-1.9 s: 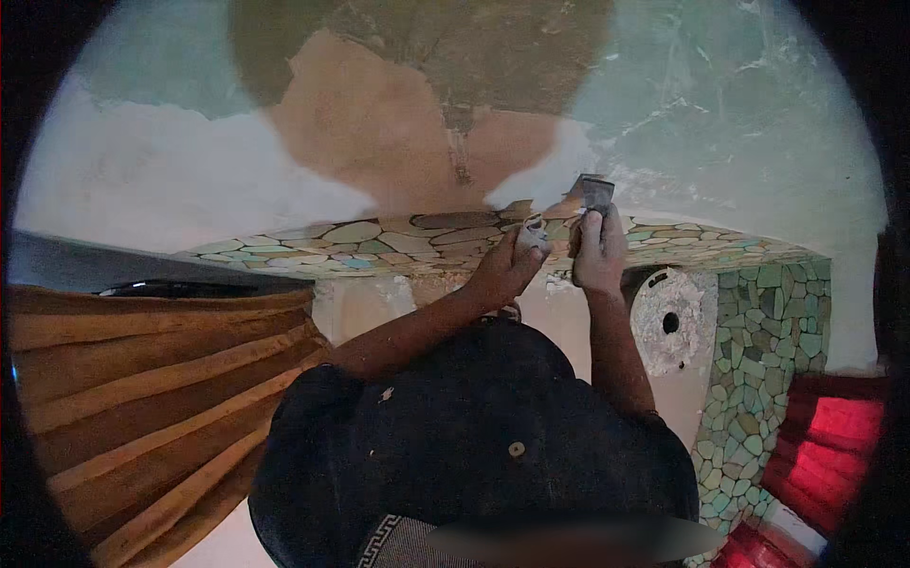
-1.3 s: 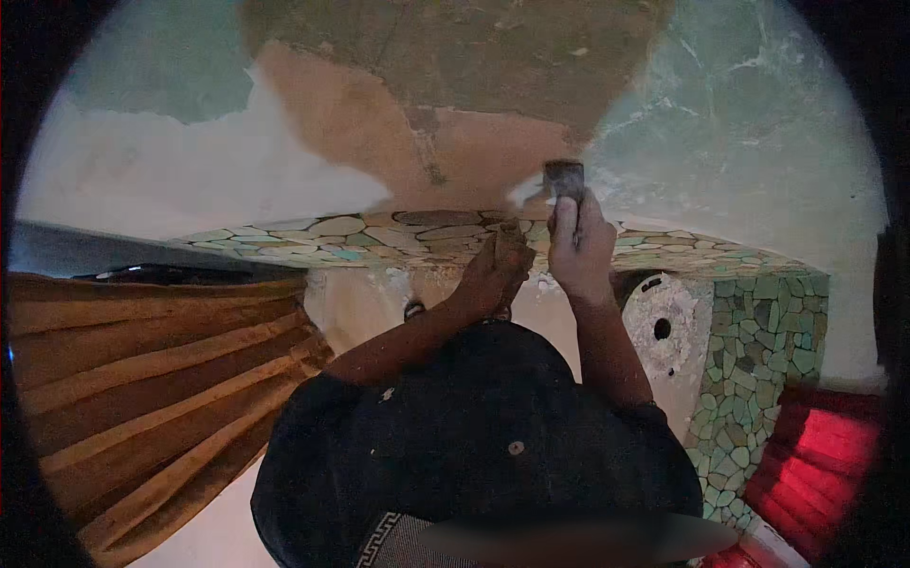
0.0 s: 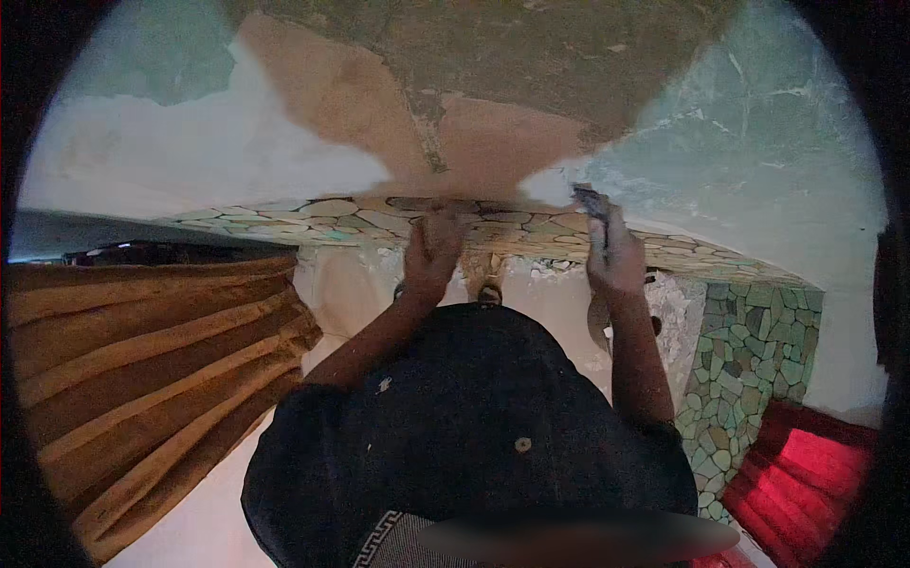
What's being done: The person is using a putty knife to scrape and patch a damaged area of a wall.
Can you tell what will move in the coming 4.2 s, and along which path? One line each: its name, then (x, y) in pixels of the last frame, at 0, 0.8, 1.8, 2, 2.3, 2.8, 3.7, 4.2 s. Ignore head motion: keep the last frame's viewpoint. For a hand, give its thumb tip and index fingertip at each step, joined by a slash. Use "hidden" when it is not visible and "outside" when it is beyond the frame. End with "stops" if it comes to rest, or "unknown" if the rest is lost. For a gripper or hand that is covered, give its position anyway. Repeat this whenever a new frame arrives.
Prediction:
metal putty knife with yellow-black handle: (594, 213) (587, 211) (568, 221) (492, 215) (455, 213) (448, 213) (440, 196) (433, 201)
folded piece of sandpaper: (442, 216) (383, 215) (381, 219) (384, 226) (415, 228) (417, 230) (413, 216) (404, 224)
left hand: (456, 238)/(443, 213) (341, 194)/(375, 177) (351, 196)/(371, 190) (384, 224)/(390, 221) (427, 237)/(419, 215) (421, 260)/(420, 218) (423, 232)/(421, 212) (415, 238)/(416, 216)
right hand: (596, 224)/(601, 197) (585, 217)/(589, 203) (567, 224)/(552, 223) (494, 221)/(479, 226) (457, 217)/(444, 221) (449, 218)/(443, 209) (444, 208)/(440, 194) (437, 213)/(431, 201)

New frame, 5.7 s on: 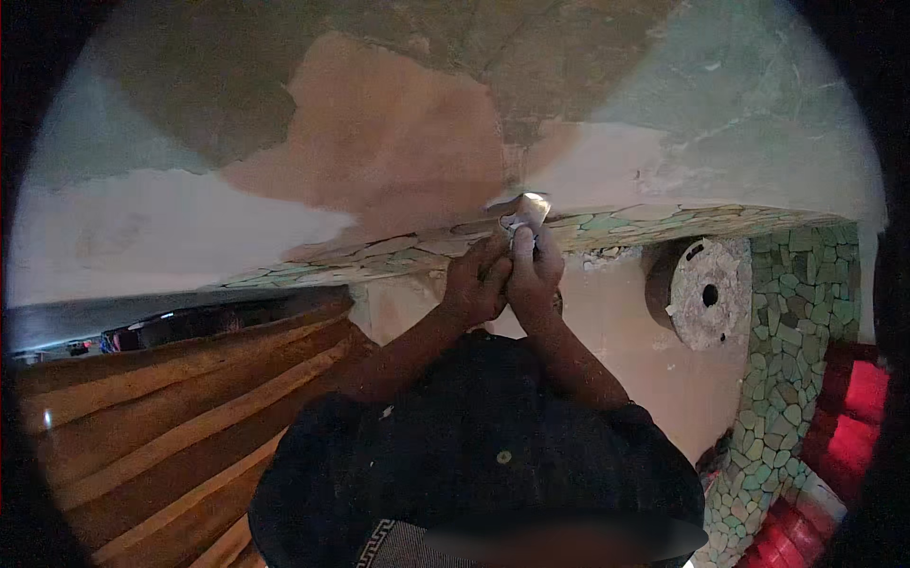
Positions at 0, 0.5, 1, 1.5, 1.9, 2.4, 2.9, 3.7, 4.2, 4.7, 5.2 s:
metal putty knife with yellow-black handle: (525, 223) (530, 220) (536, 202) (522, 224) (510, 220) (516, 222) (520, 219) (518, 214) (521, 207) (543, 205) (526, 219)
folded piece of sandpaper: (498, 243) (502, 241) (507, 229) (490, 248) (483, 247) (488, 249) (492, 244) (489, 243) (493, 231) (514, 233) (495, 242)
right hand: (525, 233)/(519, 230) (530, 224)/(522, 218) (537, 213)/(526, 205) (516, 233)/(505, 230) (512, 228)/(498, 228) (516, 230)/(499, 230) (522, 219)/(509, 221) (518, 224)/(503, 234) (521, 216)/(506, 220) (550, 216)/(532, 212) (530, 223)/(517, 208)

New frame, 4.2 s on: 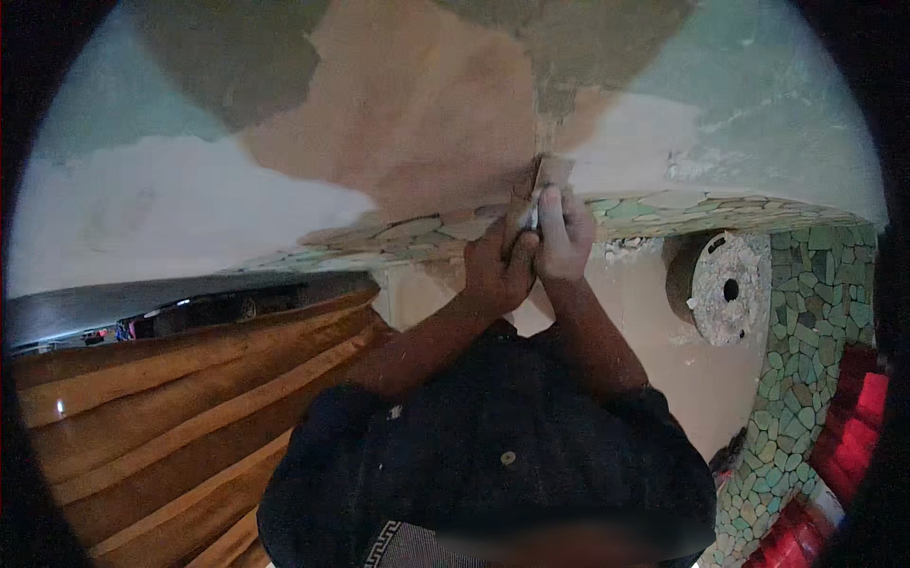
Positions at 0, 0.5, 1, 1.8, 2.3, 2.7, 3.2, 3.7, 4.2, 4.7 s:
metal putty knife with yellow-black handle: (547, 189) (571, 187) (552, 202) (565, 190) (572, 173) (570, 189) (570, 188) (592, 164) (600, 168) (611, 152)
folded piece of sandpaper: (519, 213) (540, 215) (521, 225) (534, 212) (539, 193) (539, 213) (541, 209) (555, 195) (560, 192) (571, 184)
left hand: (532, 240)/(526, 222) (551, 239)/(546, 213) (534, 243)/(532, 220) (544, 238)/(538, 218) (546, 227)/(540, 209) (548, 241)/(544, 221) (554, 229)/(551, 203) (564, 223)/(564, 196) (567, 219)/(565, 194) (582, 217)/(579, 187)
right hand: (548, 198)/(532, 203) (578, 197)/(559, 194) (557, 206)/(543, 191) (570, 195)/(553, 197) (577, 181)/(560, 181) (575, 197)/(558, 200) (584, 184)/(571, 190) (597, 174)/(581, 182) (602, 165)/(587, 165) (620, 159)/(601, 168)

